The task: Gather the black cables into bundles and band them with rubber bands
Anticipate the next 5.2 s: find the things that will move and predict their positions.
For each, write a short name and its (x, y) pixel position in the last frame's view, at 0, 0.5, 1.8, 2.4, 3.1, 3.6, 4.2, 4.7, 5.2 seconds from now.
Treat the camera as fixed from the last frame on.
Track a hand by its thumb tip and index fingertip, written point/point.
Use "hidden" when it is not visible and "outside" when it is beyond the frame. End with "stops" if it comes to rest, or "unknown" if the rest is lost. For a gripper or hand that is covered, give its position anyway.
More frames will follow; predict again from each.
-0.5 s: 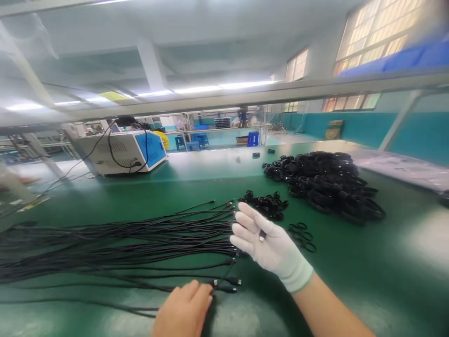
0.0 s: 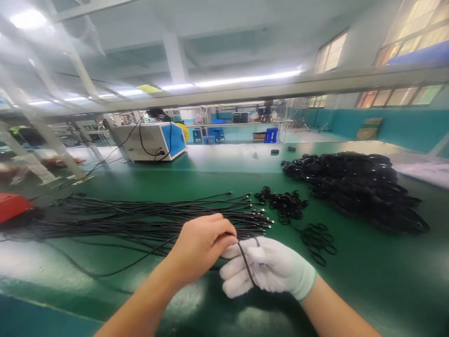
black cable: (242, 253) (258, 258) (246, 282) (248, 264) (238, 298) (249, 261) (232, 300) (239, 302) (238, 291)
right hand: (251, 252)/(227, 255) (257, 234)/(238, 231) (241, 274)/(228, 272) (243, 243)/(236, 239) (238, 299)/(228, 293) (245, 237)/(234, 230) (227, 283)/(212, 290) (231, 286)/(214, 300) (233, 281)/(216, 299)

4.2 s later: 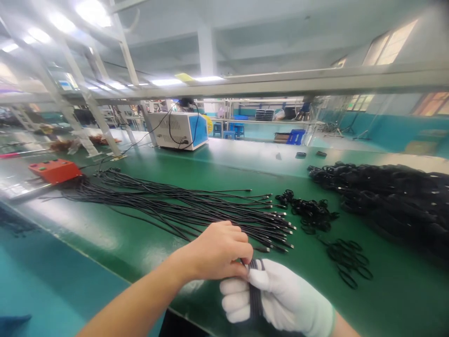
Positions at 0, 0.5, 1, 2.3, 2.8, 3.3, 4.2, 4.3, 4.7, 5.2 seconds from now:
black cable: (255, 292) (262, 296) (261, 285) hidden (269, 320) (263, 278) (261, 263) (261, 263) (299, 240) (399, 217)
left hand: (253, 272)/(244, 265) (253, 265)/(242, 270) (248, 256)/(252, 260) unknown
right hand: (254, 275)/(235, 277) (254, 279)/(235, 287) (258, 275)/(239, 287) unknown

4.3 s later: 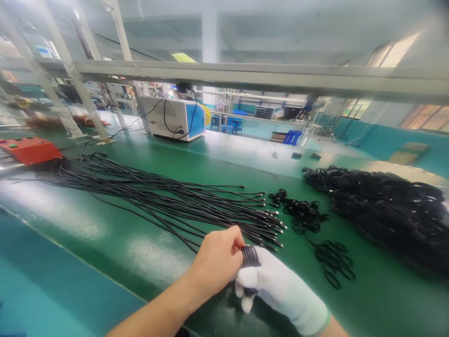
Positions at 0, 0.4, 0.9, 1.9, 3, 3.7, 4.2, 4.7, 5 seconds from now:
black cable: (250, 264) (291, 242) (391, 224) (294, 234) (304, 242) (290, 253) (268, 231) (264, 236) (261, 238)
black rubber band: hidden hidden hidden (272, 241) (277, 252) hidden hidden hidden hidden
left hand: (240, 252)/(242, 256) (246, 232)/(247, 227) (315, 236)/(321, 236) (261, 249)/(256, 251) (264, 250)/(268, 252) (276, 244)/(291, 231) (265, 225)/(262, 228) (255, 232)/(258, 234) (248, 228)/(261, 229)
right hand: (238, 277)/(232, 274) (286, 238)/(274, 230) (388, 208)/(370, 203) (290, 260)/(275, 234) (305, 268)/(281, 236) (298, 265)/(256, 252) (269, 244)/(259, 223) (264, 248)/(255, 230) (258, 255)/(250, 230)

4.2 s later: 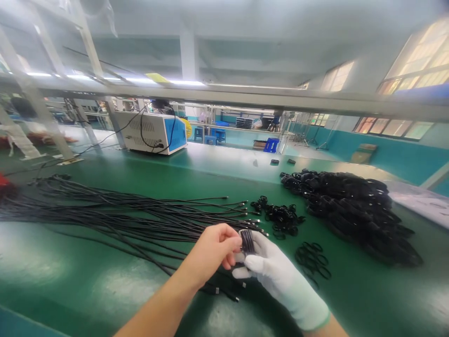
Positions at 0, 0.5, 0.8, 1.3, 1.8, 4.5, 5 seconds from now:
black cable: (247, 245) (243, 250) (241, 253) (247, 257) (242, 257) hidden hidden
black cable: hidden hidden hidden hidden hidden (175, 249) (194, 268)
left hand: (243, 239)/(242, 242) (235, 248)/(238, 249) (228, 244)/(241, 243) (233, 245)/(244, 229) (234, 253)/(241, 239) (164, 252)/(172, 251) (190, 269)/(195, 268)
right hand: (247, 259)/(238, 237) (242, 265)/(235, 245) (236, 273)/(230, 245) (254, 252)/(231, 251) (246, 234)/(230, 248) unknown

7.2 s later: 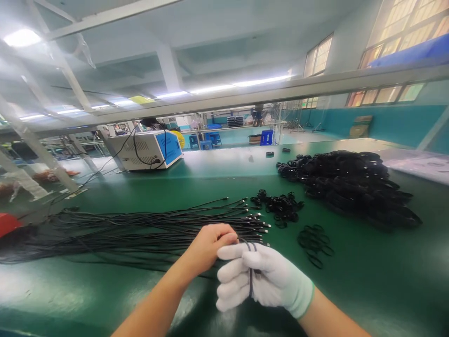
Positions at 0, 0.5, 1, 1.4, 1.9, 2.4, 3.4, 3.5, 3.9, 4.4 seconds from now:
black cable: (251, 267) (246, 281) (251, 268) (243, 285) (246, 266) (232, 320) (231, 293) (229, 301) (236, 312) (231, 303)
left hand: (233, 238)/(234, 249) (239, 278)/(230, 284) (216, 256)/(221, 266) (234, 283)/(229, 288) (213, 277)/(219, 283) (224, 299)/(221, 294) (229, 287)/(218, 295) (229, 287)/(217, 288) (227, 279)/(223, 288) (218, 281)/(226, 280)
right hand: (247, 258)/(223, 256) (243, 263)/(226, 266) (252, 248)/(230, 241) (235, 274)/(226, 270) (241, 246)/(234, 243) (225, 312)/(220, 316) (222, 278)/(214, 279) (221, 287)/(212, 291) (228, 297)/(213, 313) (224, 298)/(209, 315)

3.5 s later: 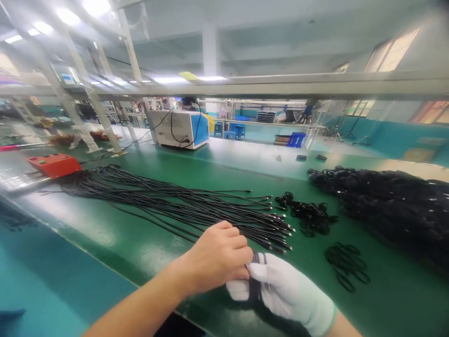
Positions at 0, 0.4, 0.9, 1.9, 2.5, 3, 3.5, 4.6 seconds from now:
black cable: (255, 281) (260, 293) (257, 283) (258, 291) (256, 302) (259, 276) (265, 269) (264, 266)
left hand: (255, 269)/(242, 265) (253, 261)/(247, 268) (243, 259)/(250, 262) (250, 278)/(263, 268) (247, 277)/(265, 280) (246, 258)/(265, 268) (253, 254)/(256, 248) (245, 250)/(256, 250)
right hand: (251, 266)/(240, 266) (255, 277)/(237, 285) (254, 276)/(234, 286) (254, 329)/(236, 312) unknown

